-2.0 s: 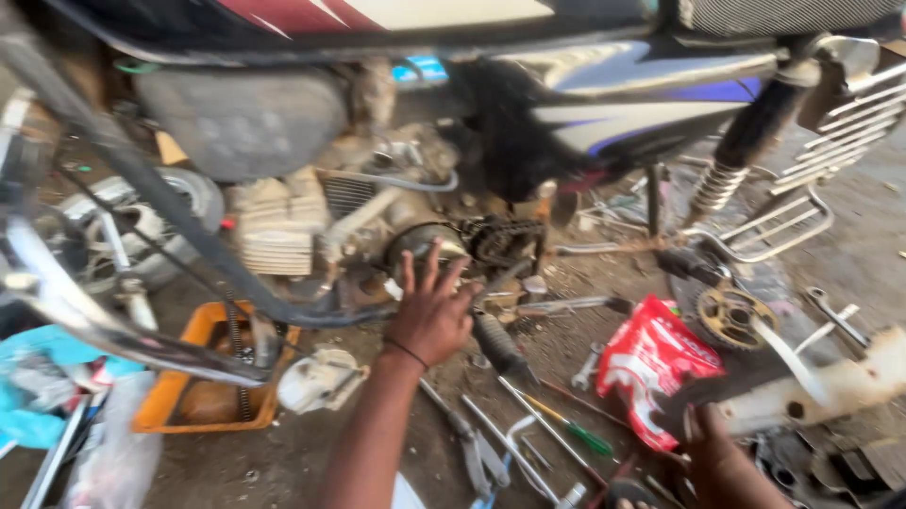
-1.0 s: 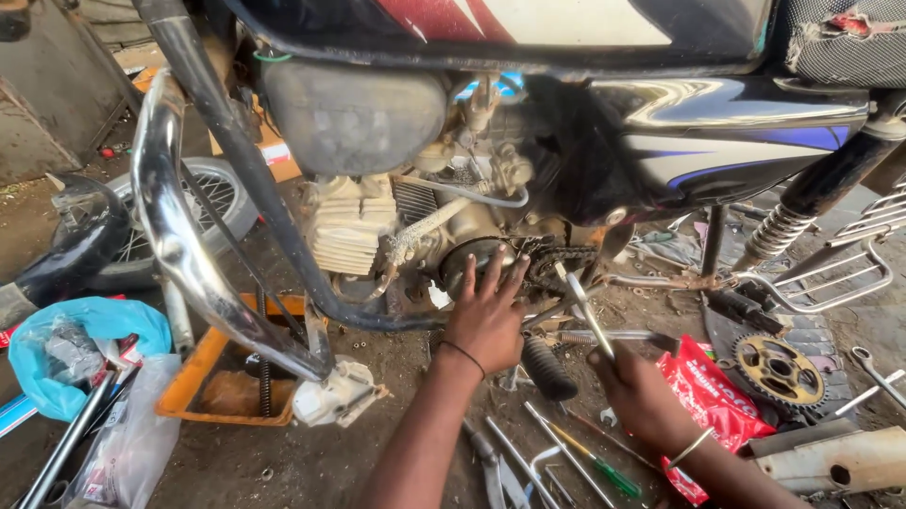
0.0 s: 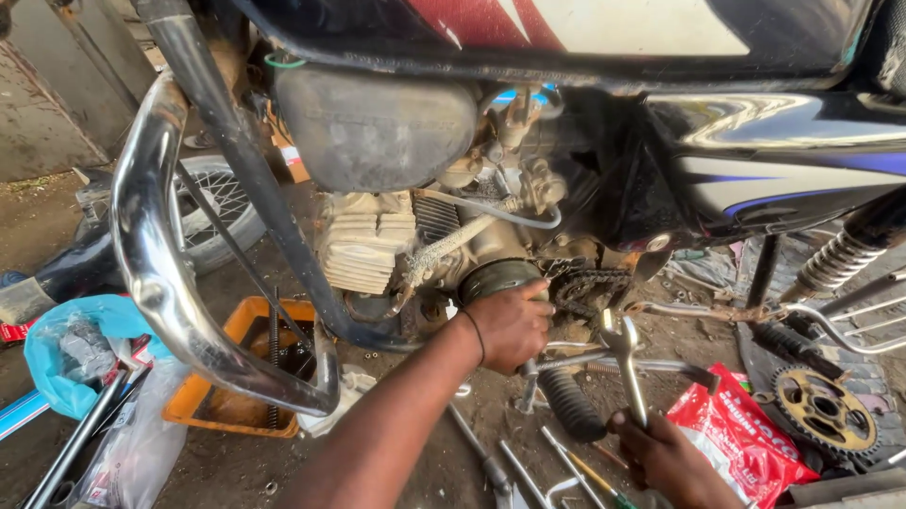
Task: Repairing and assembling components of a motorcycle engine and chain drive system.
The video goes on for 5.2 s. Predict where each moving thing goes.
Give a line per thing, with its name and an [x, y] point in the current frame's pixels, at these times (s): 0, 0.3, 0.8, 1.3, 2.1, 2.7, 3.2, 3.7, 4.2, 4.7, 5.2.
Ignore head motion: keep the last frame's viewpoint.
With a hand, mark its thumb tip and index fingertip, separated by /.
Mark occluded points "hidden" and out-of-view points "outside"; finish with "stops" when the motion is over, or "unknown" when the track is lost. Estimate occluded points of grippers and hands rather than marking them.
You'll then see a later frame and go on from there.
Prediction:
large open-end wrench: [633, 389] [635, 402] [625, 380] [700, 489] [694, 385] [743, 427] [652, 430] [804, 433] [835, 454] outside outside
round metal flywheel rotor with puller: [501, 286] [504, 289] [503, 294] [500, 292] [496, 288] [499, 295] [496, 293] [521, 276] [519, 289] [606, 426] outside
left hand: [533, 349]/[515, 344] [518, 359]/[503, 358] [541, 343]/[529, 346] [537, 337]/[527, 345] [534, 341]/[517, 341] [521, 327]/[519, 323] [533, 336]/[531, 344] [565, 365]/[556, 337] [556, 353]/[550, 360] [637, 446]/[625, 461] outside
right hand: [616, 420]/[620, 441] [618, 431]/[620, 453] [626, 404]/[634, 410] [645, 445]/[647, 430] [683, 424]/[680, 438] [726, 452]/[718, 441] [640, 481]/[634, 479] outside/[808, 502] outside outside outside

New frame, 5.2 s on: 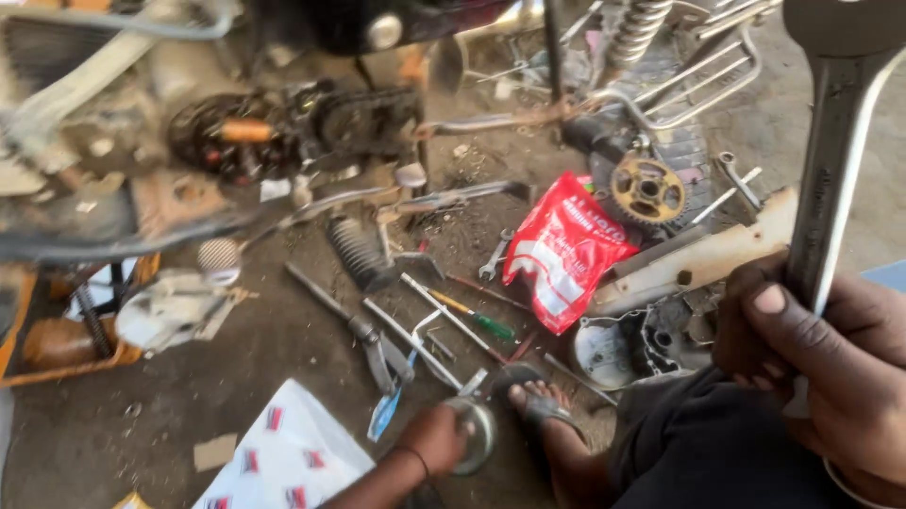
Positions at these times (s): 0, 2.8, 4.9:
large open-end wrench: [821, 212] outside hidden
round metal flywheel rotor with puller: [467, 433] [552, 251] [487, 290]
left hand: [471, 429]/[464, 426] [530, 244]/[527, 229] [250, 189]/[256, 204]
right hand: [768, 293]/[754, 323] [898, 343]/[874, 349] unknown

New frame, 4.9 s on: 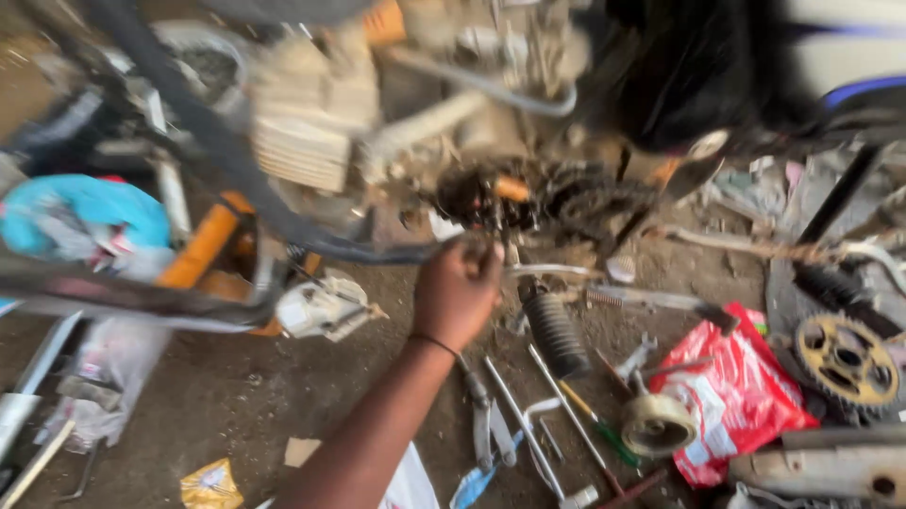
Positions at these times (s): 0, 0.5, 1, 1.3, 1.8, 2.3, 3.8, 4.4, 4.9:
large open-end wrench: hidden hidden outside outside [586, 427] [558, 435] stops
small screwdriver bit: [551, 440] [551, 440] [551, 440] [551, 440] [551, 440] hidden hidden [469, 385] [450, 355]
left hand: [503, 254]/[496, 266] [490, 237]/[503, 253] [535, 340]/[553, 337] [486, 382]/[497, 366] [448, 316]/[443, 315] [449, 313]/[447, 323] [512, 457]/[517, 397] [485, 387]/[452, 415] [452, 374]/[459, 370]

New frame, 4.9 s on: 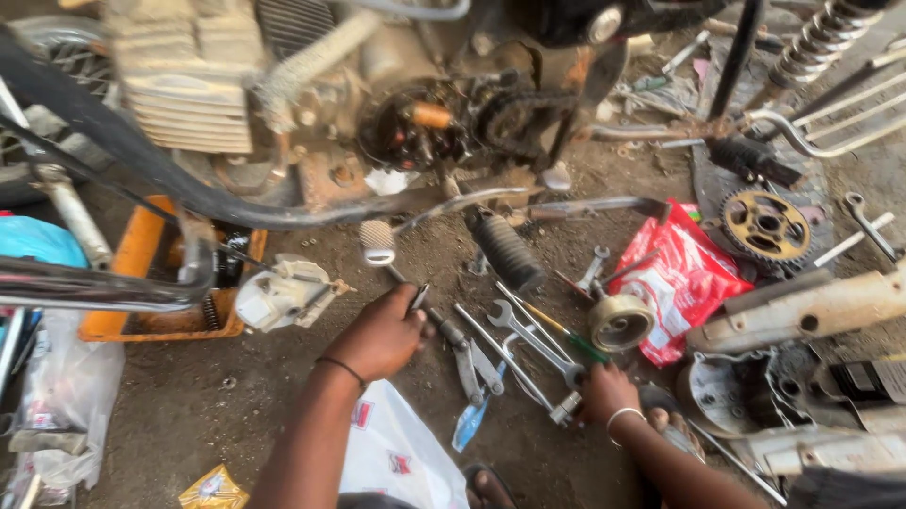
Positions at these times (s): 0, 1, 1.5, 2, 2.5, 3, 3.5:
T-handle socket wrench with red grip: [555, 344] [546, 458] [511, 435] [516, 295] [493, 302] [494, 290] [489, 295]
small screwdriver bit: [419, 298] [412, 240] [440, 227] [437, 117] [444, 118] [449, 122] [445, 111]
left hand: [425, 312]/[431, 308] [412, 249]/[437, 257] [442, 244]/[468, 259] [444, 126]/[469, 134] [437, 125]/[461, 127] [440, 133]/[466, 131] [437, 119]/[463, 122]

